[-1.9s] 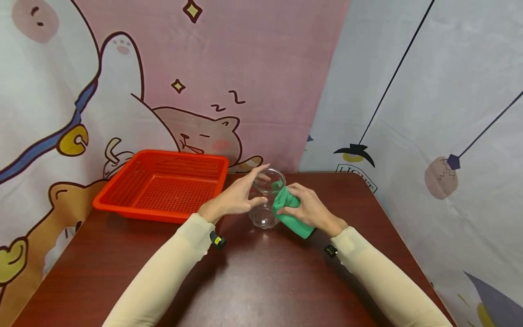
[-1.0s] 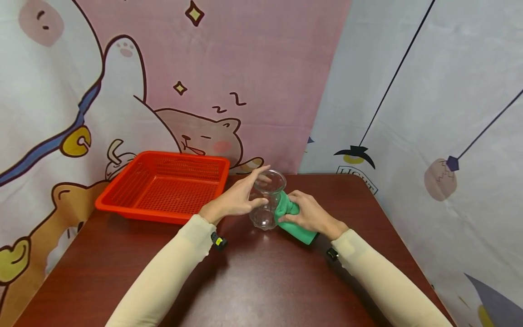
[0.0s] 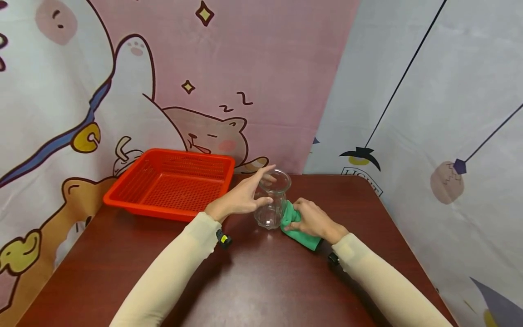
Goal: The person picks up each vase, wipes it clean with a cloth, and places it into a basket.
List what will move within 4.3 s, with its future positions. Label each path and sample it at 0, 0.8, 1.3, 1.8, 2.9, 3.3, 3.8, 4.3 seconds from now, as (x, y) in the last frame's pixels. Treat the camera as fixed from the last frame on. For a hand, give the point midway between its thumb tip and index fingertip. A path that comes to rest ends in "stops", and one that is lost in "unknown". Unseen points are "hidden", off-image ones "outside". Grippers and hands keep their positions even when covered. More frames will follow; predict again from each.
right hand: (294, 225) (293, 221) (291, 221) (292, 218) (293, 214) (292, 211) (291, 207) (291, 204)

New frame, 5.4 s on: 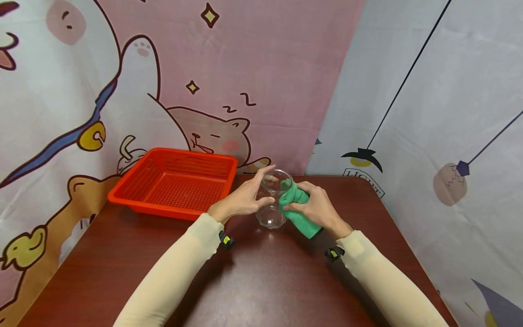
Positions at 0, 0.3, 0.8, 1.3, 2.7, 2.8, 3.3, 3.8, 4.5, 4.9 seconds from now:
green cloth: (300, 210) (299, 206) (300, 203) (300, 204) (298, 205) (298, 205) (297, 209) (298, 214) (299, 219) (300, 222)
right hand: (291, 198) (292, 195) (294, 191) (295, 187) (292, 191) (292, 191) (292, 197) (290, 202) (290, 208) (291, 214)

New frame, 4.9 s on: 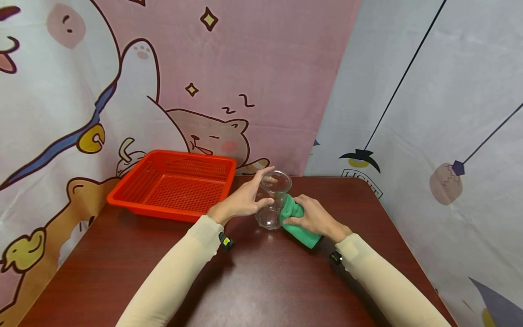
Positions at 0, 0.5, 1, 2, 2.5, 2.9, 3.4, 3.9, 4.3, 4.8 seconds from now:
green cloth: (299, 223) (301, 227) (300, 228) (299, 228) (299, 225) (298, 217) (296, 210) (297, 205) stops
right hand: (290, 215) (292, 221) (292, 217) (291, 215) (291, 211) (290, 203) (291, 194) (295, 189) stops

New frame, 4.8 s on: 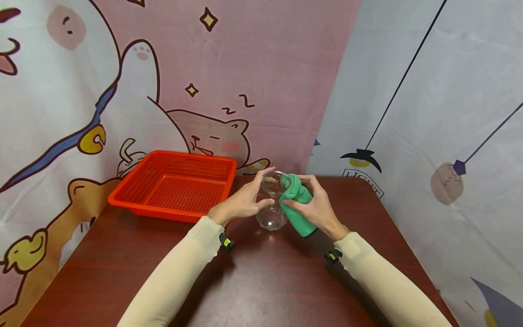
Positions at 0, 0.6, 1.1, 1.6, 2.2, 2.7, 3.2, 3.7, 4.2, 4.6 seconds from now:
green cloth: (297, 205) (297, 206) (297, 209) (297, 213) (298, 218) (301, 223) (302, 227) stops
right hand: (295, 189) (294, 190) (292, 193) (290, 199) (290, 205) (291, 212) (294, 219) stops

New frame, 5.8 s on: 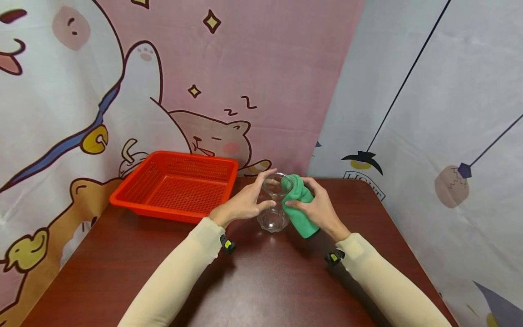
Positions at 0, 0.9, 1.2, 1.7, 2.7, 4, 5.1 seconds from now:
green cloth: (301, 207) (301, 205) (301, 205) (300, 208) (301, 218) (304, 229) (303, 229)
right hand: (296, 191) (297, 190) (296, 191) (294, 194) (292, 206) (295, 220) (294, 217)

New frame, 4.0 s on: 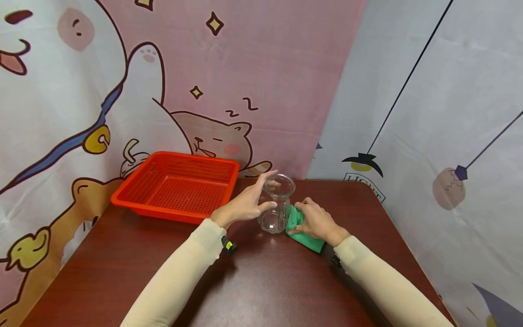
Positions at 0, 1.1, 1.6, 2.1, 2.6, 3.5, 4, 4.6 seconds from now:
green cloth: (304, 230) (303, 230) (303, 226) (300, 216) (302, 208) (309, 205) stops
right hand: (295, 221) (295, 218) (294, 214) (294, 201) (299, 192) (311, 189) stops

